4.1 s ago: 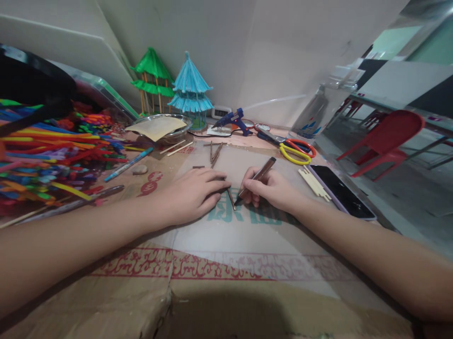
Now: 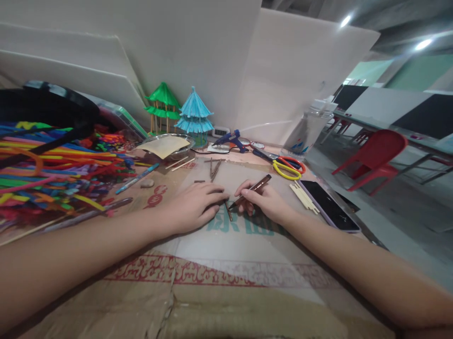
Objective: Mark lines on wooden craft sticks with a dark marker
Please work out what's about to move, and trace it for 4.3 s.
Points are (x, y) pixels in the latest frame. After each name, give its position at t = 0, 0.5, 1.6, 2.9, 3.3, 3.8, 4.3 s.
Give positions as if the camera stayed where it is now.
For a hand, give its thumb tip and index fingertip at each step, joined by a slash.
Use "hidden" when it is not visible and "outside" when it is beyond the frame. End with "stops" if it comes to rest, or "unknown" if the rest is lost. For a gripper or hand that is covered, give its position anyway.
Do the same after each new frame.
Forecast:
dark brown marker: (251, 191) (252, 194) (250, 197) (248, 198) (248, 197) (257, 183) (254, 185)
brown-colored wooden craft stick: (228, 211) (226, 210) (225, 210) (223, 210) (222, 210) (217, 204) (218, 210)
left hand: (218, 207)/(231, 198) (217, 206)/(227, 201) (218, 206)/(226, 201) (215, 203)/(220, 201) (216, 203)/(221, 202) (225, 217)/(224, 196) (211, 198)/(217, 200)
right hand: (239, 190)/(238, 196) (236, 198)/(239, 200) (232, 205)/(238, 207) (232, 207)/(236, 208) (232, 204)/(236, 206) (243, 182)/(243, 187) (240, 186)/(243, 187)

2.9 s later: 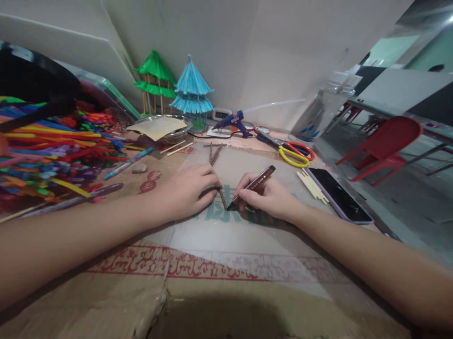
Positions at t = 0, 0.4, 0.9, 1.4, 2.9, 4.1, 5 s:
dark brown marker: (252, 186) (252, 185) (262, 170) (259, 171) stops
brown-colored wooden craft stick: (223, 199) (222, 198) (217, 191) (218, 198) (219, 155) stops
pale wooden craft stick: (180, 149) (180, 149) (180, 149) (180, 149) hidden (230, 144) (234, 203)
left hand: (215, 191)/(220, 189) (216, 191)/(221, 189) (225, 206)/(225, 183) (210, 185)/(217, 187) (195, 144)/(194, 137) (234, 158)/(229, 152) (222, 198)/(222, 194)
right hand: (234, 195)/(238, 197) (234, 192)/(238, 194) (247, 168)/(246, 173) (244, 172)/(246, 174) (244, 170)/(245, 172) (244, 175)/(246, 176) (245, 169)/(242, 172)

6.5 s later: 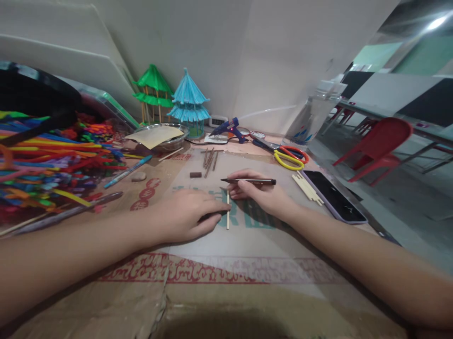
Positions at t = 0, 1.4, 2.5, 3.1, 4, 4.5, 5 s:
right hand: (236, 181)/(229, 180) (234, 182)/(236, 185) (235, 182)/(237, 187) (233, 188)/(235, 192) (233, 189)/(236, 192) (234, 181)/(235, 185) (233, 187)/(236, 190)

